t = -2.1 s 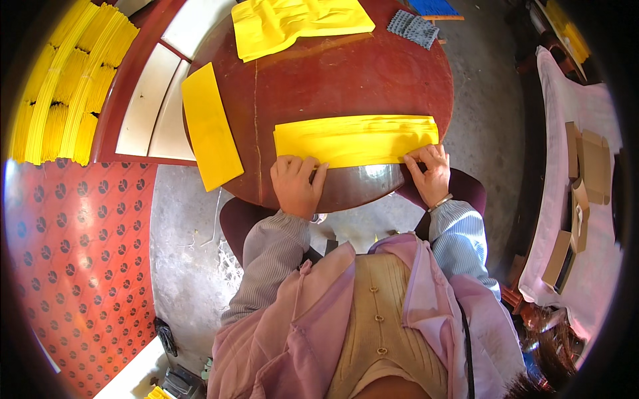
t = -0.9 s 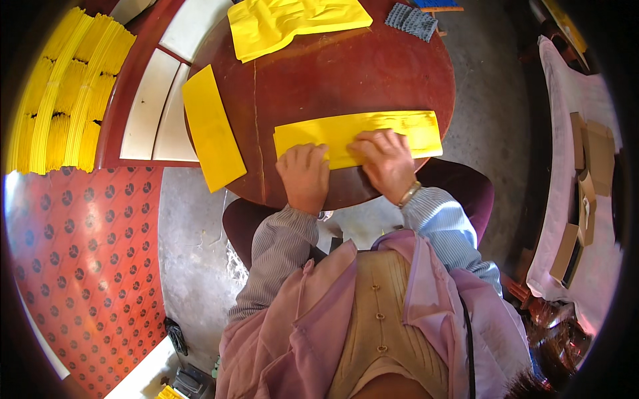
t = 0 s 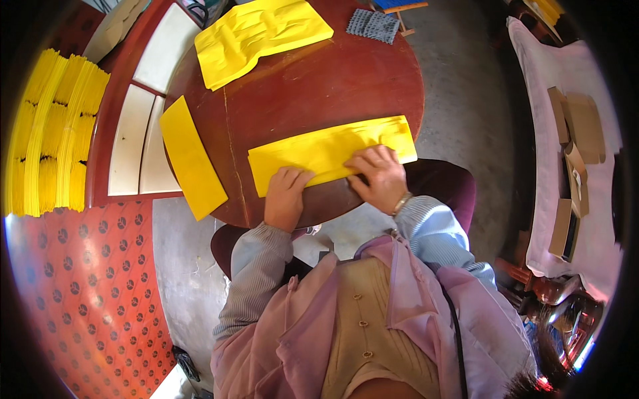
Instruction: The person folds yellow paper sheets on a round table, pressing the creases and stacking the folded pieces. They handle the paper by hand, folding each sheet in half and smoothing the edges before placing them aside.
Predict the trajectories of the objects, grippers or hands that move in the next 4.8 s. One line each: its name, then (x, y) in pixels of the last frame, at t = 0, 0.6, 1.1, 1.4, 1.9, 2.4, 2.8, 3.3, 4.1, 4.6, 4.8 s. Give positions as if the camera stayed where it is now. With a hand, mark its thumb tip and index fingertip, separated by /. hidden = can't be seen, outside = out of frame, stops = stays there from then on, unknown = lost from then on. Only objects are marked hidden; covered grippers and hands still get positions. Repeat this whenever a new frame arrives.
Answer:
folded yellow paper strip: (332, 153) (328, 148) (321, 133) (321, 134) (323, 136) (324, 134) (324, 134) (322, 132) (322, 136) stops
left hand: (302, 184)/(308, 176) (286, 176)/(278, 171) (295, 170)/(313, 149) (290, 177)/(297, 160) (289, 169)/(280, 168) (297, 163)/(306, 148) (295, 169)/(303, 155) (300, 152)/(301, 137) (316, 132)/(299, 107) (293, 142)/(263, 119) (293, 144)/(265, 121)
right hand: (353, 178)/(351, 165) (387, 150)/(394, 149) (373, 137)/(374, 131) (336, 156)/(332, 145) (385, 142)/(386, 138) (393, 133)/(396, 132) (335, 153)/(333, 145) (358, 144)/(357, 137) (317, 138)/(317, 106) unknown

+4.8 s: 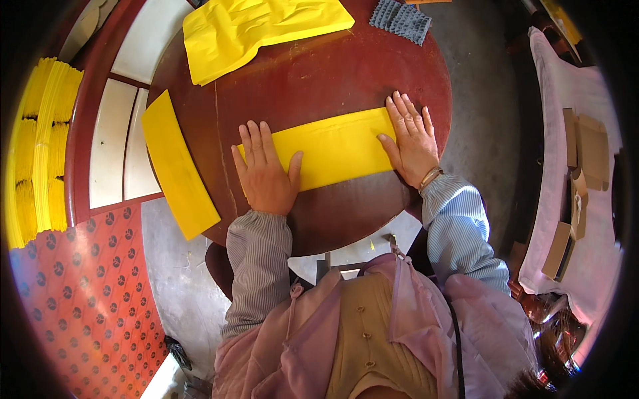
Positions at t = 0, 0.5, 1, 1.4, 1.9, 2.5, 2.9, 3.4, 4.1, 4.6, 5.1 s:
folded yellow paper strip: (333, 150) (345, 193) (336, 194) (342, 218) (166, 165) (193, 154) (192, 153) (192, 153) (189, 155) (182, 164) (180, 162)
left hand: (295, 153)/(262, 125) (309, 181)/(284, 144) (291, 222)/(269, 213) (338, 209)/(341, 192) (159, 148)/(156, 129) (184, 140)/(174, 135) (182, 139)/(171, 132) (182, 138)/(171, 132) (211, 140)/(187, 120) (203, 165)/(173, 143) (241, 207)/(211, 175)
right hand: (380, 135)/(389, 100) (405, 184)/(418, 156) (403, 206)/(398, 202) (406, 233)/(389, 209) (205, 199)/(199, 181) (226, 169)/(233, 166) (226, 165)/(237, 166) (224, 171)/(236, 173) (220, 175)/(230, 169) (234, 189)/(242, 174) (238, 191)/(244, 173)

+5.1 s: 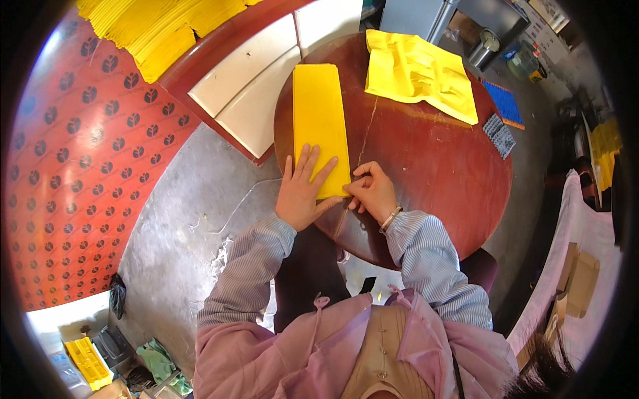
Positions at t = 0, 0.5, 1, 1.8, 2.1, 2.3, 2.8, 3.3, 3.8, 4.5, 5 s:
folded yellow paper strip: (321, 130) (320, 128) (320, 130) (310, 115) stops
stack of wide yellow paper sheets: (420, 74) (420, 74) (420, 74) (420, 73) (420, 72) (421, 73) (420, 74) (434, 114) (446, 175) (459, 183) (456, 181)
left hand: (339, 200)/(335, 159) (337, 200)/(337, 164) (350, 193)/(347, 157) (336, 183)/(338, 147) (331, 184)/(337, 145) (363, 159)/(373, 131) (421, 103)/(431, 87) (403, 143)/(429, 133) (404, 198)/(431, 196) (428, 237)/(447, 227) (429, 236)/(443, 233)
right hand: (345, 185)/(356, 175) (347, 186)/(356, 175) (303, 114)/(294, 99) (409, 98)/(411, 81) (420, 99)/(421, 84) (464, 118)/(463, 112) (472, 145)/(481, 127) (492, 142)/(493, 138) (499, 201)/(503, 190) (446, 252)/(451, 244) (449, 247)/(452, 241)

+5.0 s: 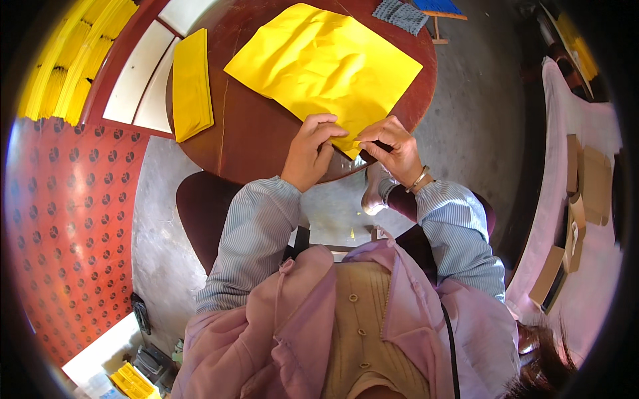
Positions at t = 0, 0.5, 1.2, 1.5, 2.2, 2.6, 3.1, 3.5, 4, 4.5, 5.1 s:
stack of wide yellow paper sheets: (324, 70) (320, 71) (317, 71) (314, 72) stops
left hand: (328, 142)/(343, 133) (342, 137)/(338, 131) (342, 138)/(339, 130) (342, 135)/(339, 130) (342, 136)/(339, 130) (338, 137)/(339, 131) (340, 139)/(340, 132) (338, 140)/(340, 132) (348, 145)/(346, 136) (351, 149)/(352, 141) (343, 133)/(340, 127)
right hand: (362, 148)/(362, 140) (363, 148)/(367, 140) (363, 143)/(366, 137) (364, 145)/(363, 136) (362, 145)/(363, 137) (364, 143)/(365, 139) (364, 144)/(363, 137) (365, 144)/(365, 138) (394, 80)/(393, 73) (411, 21)/(415, 14) (361, 157)/(354, 145)

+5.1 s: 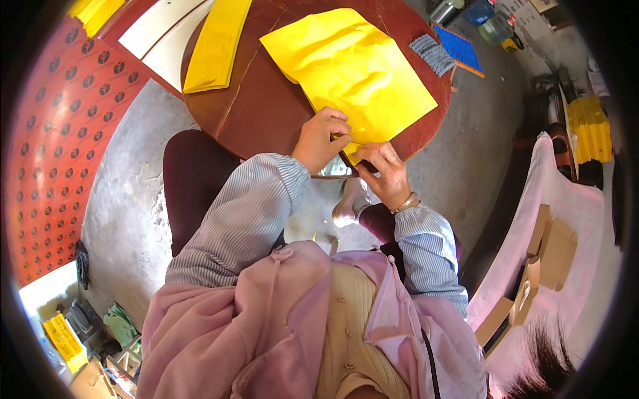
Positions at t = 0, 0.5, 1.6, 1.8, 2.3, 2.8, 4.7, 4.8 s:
right hand: (359, 166)/(357, 153) (362, 156)/(363, 151) (362, 163)/(362, 152) (363, 160)/(363, 150) (363, 154)/(366, 149) stops

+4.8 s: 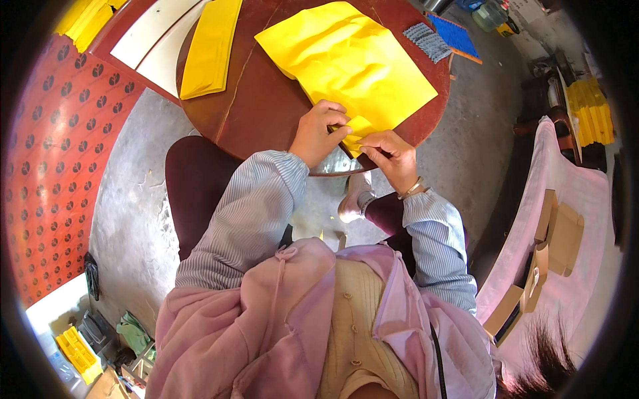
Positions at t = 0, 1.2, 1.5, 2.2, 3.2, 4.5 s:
left hand: (346, 130)/(345, 121) (347, 130)/(346, 123) (346, 139)/(349, 127) (346, 132)/(346, 122) (344, 139)/(351, 127) (349, 146)/(355, 134)
right hand: (364, 149)/(363, 141) (363, 151)/(366, 146) (363, 150)/(368, 145) (364, 151)/(366, 145) (362, 150)/(367, 144) (406, 106)/(404, 95)

